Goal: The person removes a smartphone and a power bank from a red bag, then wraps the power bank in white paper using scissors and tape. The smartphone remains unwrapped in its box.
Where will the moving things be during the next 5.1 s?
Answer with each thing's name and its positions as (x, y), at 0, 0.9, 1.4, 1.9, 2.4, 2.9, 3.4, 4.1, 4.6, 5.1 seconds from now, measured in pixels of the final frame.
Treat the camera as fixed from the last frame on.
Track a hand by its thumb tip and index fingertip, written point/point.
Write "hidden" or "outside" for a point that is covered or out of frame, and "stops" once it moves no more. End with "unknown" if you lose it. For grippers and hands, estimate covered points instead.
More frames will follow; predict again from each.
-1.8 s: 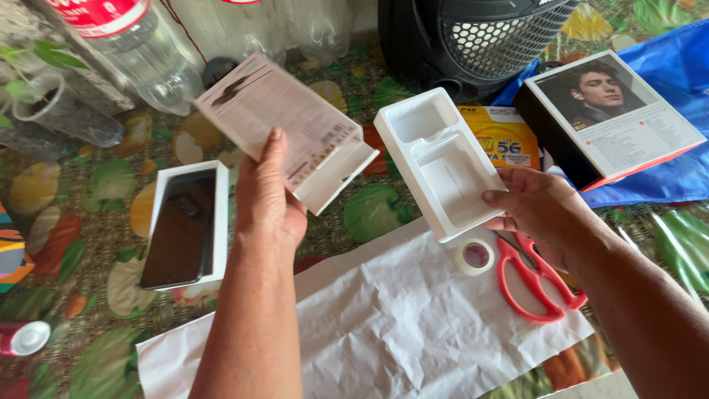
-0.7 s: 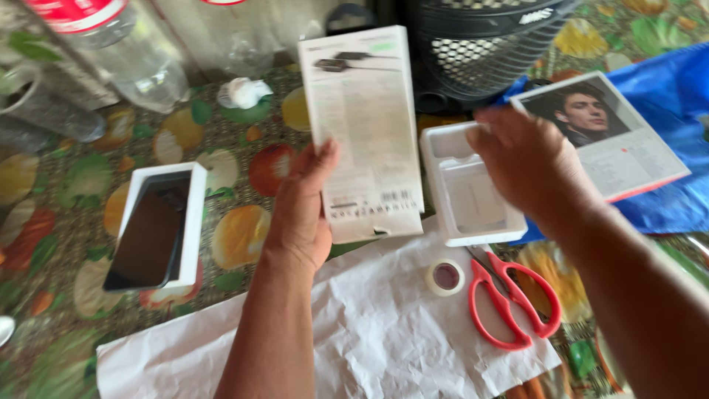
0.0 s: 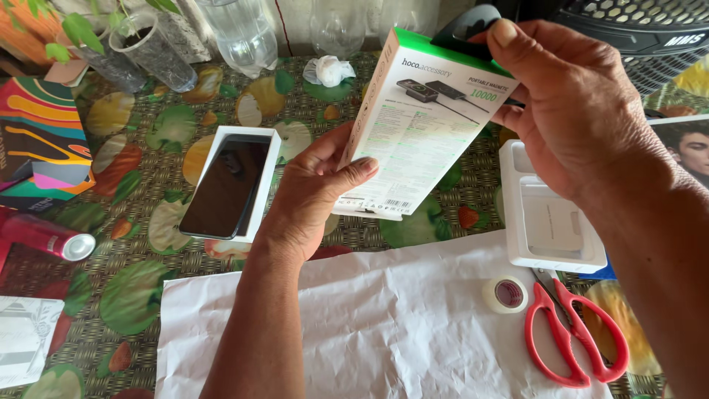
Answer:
white and green power bank box: (421, 127) (410, 92) (397, 123) (379, 153) (359, 141) (337, 140) (337, 163) (344, 215) (322, 161) (313, 166)
left hand: (373, 165)/(369, 125) (411, 96)/(392, 22) (397, 115)/(383, 46) (371, 102)/(366, 52) (348, 92)/(347, 41) (325, 91)/(333, 38) (314, 86)/(328, 51) (328, 83)/(343, 65) (299, 62)/(310, 51) (272, 13)/(283, 57)
right hand: (503, 33)/(478, 41) (461, 31)/(463, 40) (441, 42)/(432, 47) (417, 52)/(415, 36) (405, 43)/(402, 47) (357, 78)/(373, 44) (348, 66)/(373, 54) (375, 55)/(364, 74) (354, 67)/(369, 28) (327, 74)/(329, 19)

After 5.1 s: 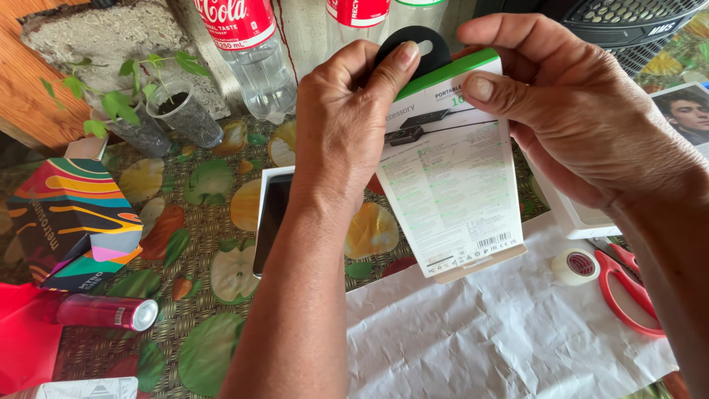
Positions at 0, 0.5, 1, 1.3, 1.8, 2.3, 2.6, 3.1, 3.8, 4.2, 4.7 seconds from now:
white and green power bank box: (452, 172) (450, 185) (445, 155) (449, 152) (439, 149) (410, 174) (421, 196) (464, 235) (460, 185) (463, 174) (463, 174)
earbuds box with a man's portrait: (682, 116) (682, 116) (682, 116) (682, 116) (682, 116) (682, 116) (682, 116) (682, 116) (682, 116) (682, 116) (699, 135)
left hand: (416, 46)/(407, 84) (401, 66)/(407, 93) (441, 88)/(445, 73) (450, 102)/(445, 53) (448, 102)/(415, 29) (425, 97)/(417, 75) (434, 90)/(421, 85) (400, 143)/(400, 142) (399, 179)/(394, 183) (494, 123)/(477, 90) (695, 170)/(658, 147)
right hand: (476, 88)/(465, 45) (469, 102)/(449, 69) (472, 100)/(466, 48) (482, 95)/(478, 44) (500, 84)/(496, 45) (439, 90)/(439, 77) (443, 82)/(445, 79) (442, 178)/(453, 120) (558, 190)/(561, 167) (670, 157)/outside outside

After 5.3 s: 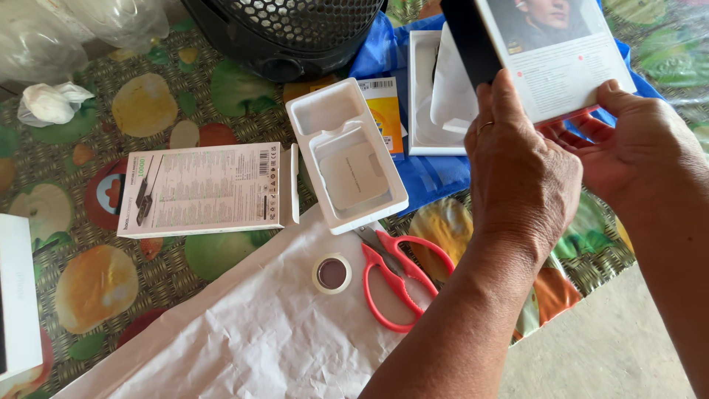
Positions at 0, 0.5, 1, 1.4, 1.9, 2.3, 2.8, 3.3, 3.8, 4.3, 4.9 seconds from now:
earbuds box with a man's portrait: (543, 50) (499, 55) (462, 63) (456, 70) (470, 77) stops
black smartphone: outside outside outside outside outside outside (2, 301) (4, 291) (5, 289) (9, 291) (18, 290)
open white phone box: (17, 297) (17, 297) (17, 297) (17, 297) (17, 297) (17, 297) (16, 291) (16, 282) (16, 280) (19, 283) (26, 283)
left hand: (540, 133)/(503, 67) (487, 137)/(462, 74) (440, 146)/(417, 90) (423, 154)/(401, 97) (223, 174)/(218, 131) outside outside outside (10, 366)/outside outside outside/(4, 330)
right hand: (611, 82)/(589, 90) (564, 89)/(549, 88) (521, 92)/(513, 100) (500, 111)/(527, 114) (310, 144)/(313, 113) (75, 304)/(91, 269) (12, 382)/(29, 289) (36, 346)/(52, 281) (48, 343)/(58, 283) (62, 349)/(66, 280) (23, 335)/(70, 283)

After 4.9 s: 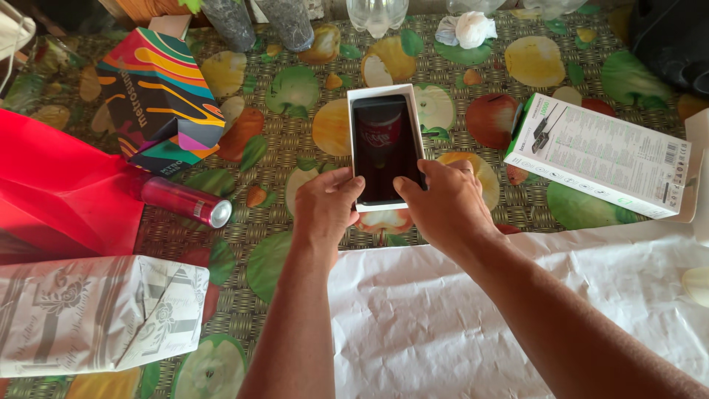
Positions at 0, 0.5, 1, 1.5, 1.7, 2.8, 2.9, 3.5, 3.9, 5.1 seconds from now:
white and green power bank box: (598, 155) (598, 155) (598, 155) (598, 155) (598, 155) (576, 129) (584, 126) (574, 113) (564, 92) (576, 94)
black smartphone: (387, 150) (383, 150) (397, 152) (571, 123) (703, 123) outside outside outside outside outside
left hand: (360, 179)/(353, 173) (369, 187)/(366, 191) (395, 180)/(390, 181) (539, 161)/(522, 169) (576, 165)/(543, 151) (563, 146)/(493, 136) (596, 134)/(505, 133) (604, 132)/(513, 103) (594, 84)/(484, 92) (618, 78)/(482, 86)
right hand: (400, 183)/(425, 164) (394, 171)/(400, 190) (419, 181)/(412, 175) (614, 158)/(591, 126) outside outside outside outside outside outside

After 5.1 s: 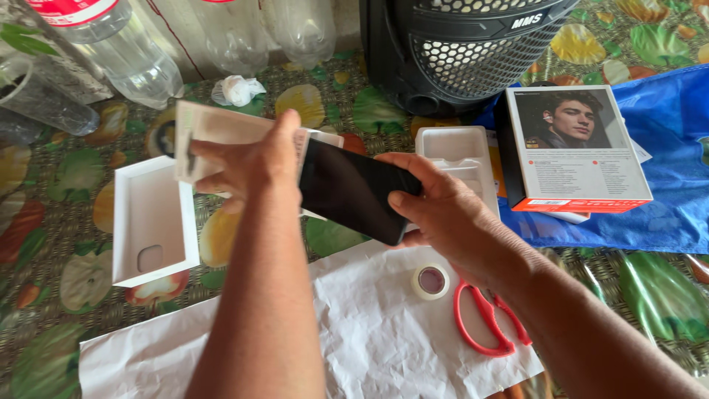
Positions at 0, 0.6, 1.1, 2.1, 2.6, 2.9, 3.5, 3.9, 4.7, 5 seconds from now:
white and green power bank box: (244, 144) (201, 115) (167, 159) (82, 180) (30, 185) outside outside outside outside outside
black smartphone: (357, 191) (329, 182) (319, 205) hidden hidden hidden hidden hidden hidden hidden
left hand: (293, 122)/(184, 146) (277, 110)/(230, 116) (288, 156)/(265, 148) (267, 172)/(248, 154) (239, 158)/(244, 150) (199, 144)/(243, 141) (192, 136)/(243, 141) (188, 132)/(245, 140) (187, 133)/(238, 136) (178, 134)/(235, 137)
right hand: (391, 199)/(378, 164) (358, 183)/(344, 175) (331, 190)/(326, 181) (304, 205)/(316, 202) (313, 213)/(310, 201) (297, 202)/(291, 193) (281, 182)/(288, 186) (267, 181)/(278, 183) (266, 162)/(285, 158) (276, 160)/(276, 162)

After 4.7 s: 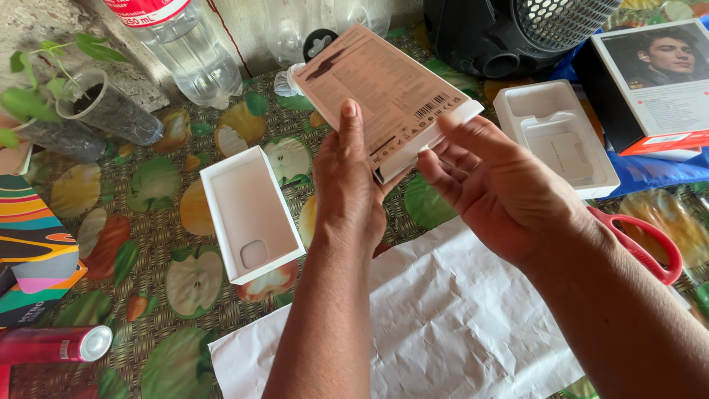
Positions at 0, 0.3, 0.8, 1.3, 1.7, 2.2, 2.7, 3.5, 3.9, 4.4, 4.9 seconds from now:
white and green power bank box: (382, 100) (379, 96) (386, 100) (376, 142) (366, 173) (368, 172) (358, 180) (379, 201) (392, 191) (400, 181) (386, 188)
left hand: (346, 103)/(359, 112) (343, 103)/(363, 111) (349, 113)/(362, 111) (340, 157)/(346, 147) (354, 185)/(360, 184) (365, 216)/(366, 196) (343, 210)/(327, 188) (322, 206)/(333, 192) (345, 173)/(343, 171) (363, 160)/(361, 158) (471, 206)/(425, 138)
right hand: (448, 117)/(442, 118) (457, 114)/(440, 122) (453, 129)/(445, 126) (427, 193)/(426, 143) (402, 209)/(403, 174) (408, 212)/(413, 184) (398, 206)/(400, 202) (434, 157)/(427, 174) (458, 142)/(441, 157) (475, 155)/(459, 164) (469, 181)/(468, 182)

